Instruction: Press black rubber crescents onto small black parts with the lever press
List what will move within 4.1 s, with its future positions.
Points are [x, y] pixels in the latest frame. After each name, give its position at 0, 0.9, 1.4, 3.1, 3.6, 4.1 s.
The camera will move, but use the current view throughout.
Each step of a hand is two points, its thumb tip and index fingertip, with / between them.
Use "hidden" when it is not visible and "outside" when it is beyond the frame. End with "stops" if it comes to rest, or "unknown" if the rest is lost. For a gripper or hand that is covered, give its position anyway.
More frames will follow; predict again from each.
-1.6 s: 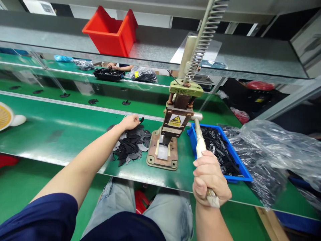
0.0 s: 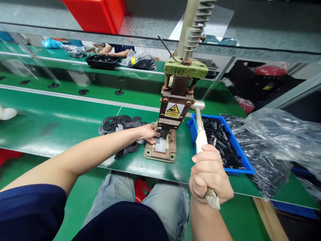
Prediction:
tape-wrapped press lever: [202, 142] [200, 141] [198, 141] [200, 139] [255, 103] [255, 103]
small black plastic part: [161, 136] [161, 136] [161, 136] [161, 136] [155, 134] [155, 161]
black rubber crescent: [159, 132] [152, 137] [152, 137] [152, 137] [147, 138] [138, 167]
black rubber crescent: hidden [118, 116] [117, 113] [155, 132] [149, 132] [146, 156]
left hand: [163, 136]/[156, 133] [115, 120]/[121, 115] [119, 116]/[115, 116] [158, 135]/[155, 135] [155, 134]/[147, 135] [150, 159]/[144, 157]
right hand: [197, 176]/[195, 179] [196, 172]/[195, 178] [195, 171]/[195, 178] [212, 170]/[209, 172] [209, 145]/[220, 134] [149, 160]/[152, 158]

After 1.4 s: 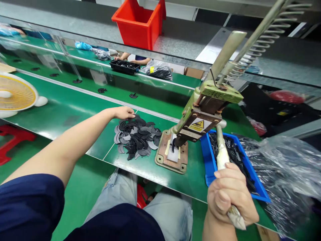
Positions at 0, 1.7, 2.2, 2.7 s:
tape-wrapped press lever: [224, 161] [230, 160] [288, 136] [288, 136]
small black plastic part: [174, 143] [174, 143] [171, 143] [172, 171]
black rubber crescent: [173, 147] [173, 147] [168, 147] [168, 175]
black rubber crescent: [135, 117] [169, 141] [165, 141] [165, 165]
left hand: [137, 120]/[133, 120] [171, 145]/[168, 144] [171, 144]/[162, 143] [171, 169]/[162, 165]
right hand: [220, 189]/[217, 196] [248, 193]/[238, 194] [234, 166]/[245, 157] [166, 168]/[168, 167]

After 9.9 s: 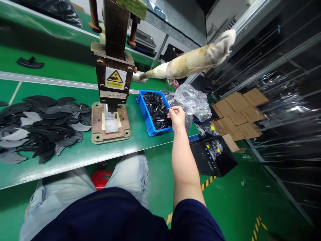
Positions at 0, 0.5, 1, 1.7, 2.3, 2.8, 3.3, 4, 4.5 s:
tape-wrapped press lever: [186, 64] [186, 64] [186, 64] [186, 64] [186, 64] [186, 64] [186, 64] [155, 94] [150, 106]
small black plastic part: [172, 108] [169, 116] [155, 124] [114, 144] [106, 151] [105, 157] [105, 113] [109, 114] [110, 111]
right hand: [170, 108]/[171, 108] [168, 117]/[170, 116] [155, 124]/[157, 120] [119, 141]/[118, 141] [113, 146]/[112, 146] [107, 151]/[105, 151] [181, 88]/[181, 81] [150, 124]/[161, 129] [140, 134]/[149, 139]

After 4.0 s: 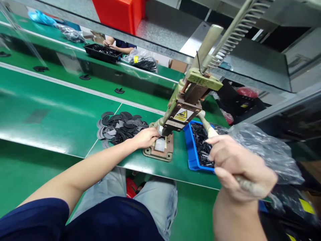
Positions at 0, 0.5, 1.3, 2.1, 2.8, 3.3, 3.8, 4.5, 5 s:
tape-wrapped press lever: [215, 137] [203, 144] stops
black rubber crescent: hidden hidden [144, 122] [158, 131] [158, 131] [160, 138] stops
black rubber crescent: hidden hidden hidden hidden hidden hidden [108, 109] [150, 134] [156, 131]
left hand: [158, 137]/[161, 138] [141, 120]/[143, 118] [144, 125]/[144, 123] [163, 134]/[156, 133] [162, 137]/[160, 135] [113, 110]/[112, 107] [108, 112]/[108, 110] [151, 138]/[149, 137] [158, 133]/[153, 135]
right hand: [211, 167]/[221, 176] [190, 169]/[198, 178] [193, 168]/[198, 178] [194, 169]/[198, 178] [196, 166]/[200, 178] [194, 166]/[199, 176] [197, 164]/[200, 177] [195, 166]/[199, 177] [195, 167]/[199, 177]

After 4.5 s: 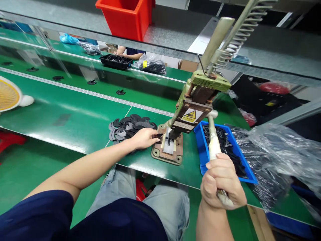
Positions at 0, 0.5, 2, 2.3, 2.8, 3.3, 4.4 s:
tape-wrapped press lever: [215, 149] [215, 149] hidden [284, 121] stops
small black plastic part: [170, 139] [170, 139] [170, 139] [163, 145] [168, 158] [167, 162] [145, 100]
black rubber crescent: [169, 141] [169, 141] [169, 141] [162, 146] [167, 154] [163, 165] [145, 100]
black rubber crescent: [158, 137] [164, 133] [163, 136] [155, 141] [165, 152] [164, 157] [145, 100]
left hand: [159, 140]/[157, 140] [166, 135]/[161, 137] [169, 136]/[162, 136] [163, 142]/[155, 142] [166, 158]/[156, 157] [168, 157]/[164, 155] [135, 135]/[137, 131]

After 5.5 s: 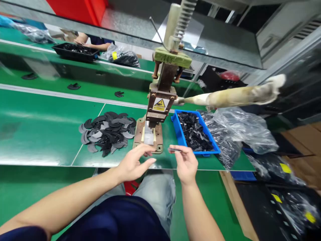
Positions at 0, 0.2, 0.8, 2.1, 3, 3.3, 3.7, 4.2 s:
tape-wrapped press lever: [231, 98] [231, 98] [231, 98] [187, 120] [183, 128] stops
small black plastic part: [174, 149] [154, 157] [150, 163] [147, 129] stops
black rubber crescent: hidden hidden hidden hidden [100, 118] [99, 114] [139, 127] [145, 125]
left hand: [151, 161]/[154, 153] [153, 162]/[155, 157] [148, 165]/[150, 162] [145, 130]/[148, 131] [100, 121]/[95, 118] [102, 118]/[96, 117] [143, 127]/[137, 129] [150, 130]/[148, 129]
right hand: [176, 151]/[175, 146] [162, 161]/[159, 157] [156, 163]/[153, 159] [188, 144]/[189, 152] [179, 151]/[179, 156] [179, 151]/[179, 157] [180, 151]/[179, 157] [182, 152]/[179, 158]

